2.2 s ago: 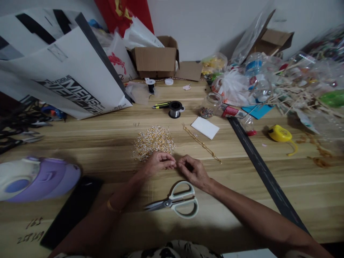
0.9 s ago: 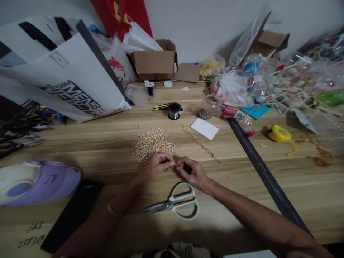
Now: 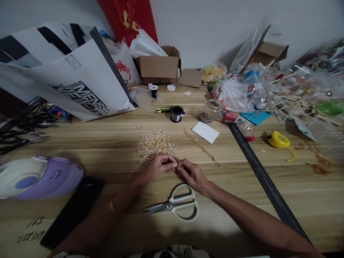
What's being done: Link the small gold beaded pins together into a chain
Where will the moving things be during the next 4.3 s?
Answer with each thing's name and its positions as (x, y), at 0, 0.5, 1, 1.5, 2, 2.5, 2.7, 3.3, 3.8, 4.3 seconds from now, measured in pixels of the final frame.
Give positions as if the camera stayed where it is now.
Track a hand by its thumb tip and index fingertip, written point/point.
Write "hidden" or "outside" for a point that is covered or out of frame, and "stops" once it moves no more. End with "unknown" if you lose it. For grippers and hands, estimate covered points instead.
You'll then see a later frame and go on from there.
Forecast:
right hand: (178, 169)/(177, 171) (180, 166)/(179, 169) (180, 168)/(178, 169) (181, 168)/(179, 169) (181, 165)/(179, 167) (181, 164)/(180, 167) stops

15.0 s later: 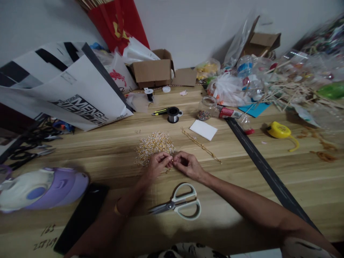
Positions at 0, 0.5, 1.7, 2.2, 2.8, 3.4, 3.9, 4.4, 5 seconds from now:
short gold beaded pin chain: (169, 168) (168, 168) (165, 166) (167, 166) (168, 167) (167, 168) (169, 170) (170, 174) (167, 176)
left hand: (174, 158)/(172, 162) (175, 159)/(172, 161) (165, 153)/(165, 156) (171, 158)/(170, 164) (171, 161)/(170, 165) (167, 166)/(168, 167) (167, 173)/(167, 175) (166, 177)/(167, 179) (161, 169)/(162, 171)
right hand: (173, 163)/(174, 164) (172, 165)/(175, 164) (175, 165)/(177, 164) (175, 162)/(175, 157) (173, 164)/(173, 164) (175, 161)/(176, 163) (176, 161)/(177, 163) (174, 172)/(172, 174) (174, 167)/(174, 170)

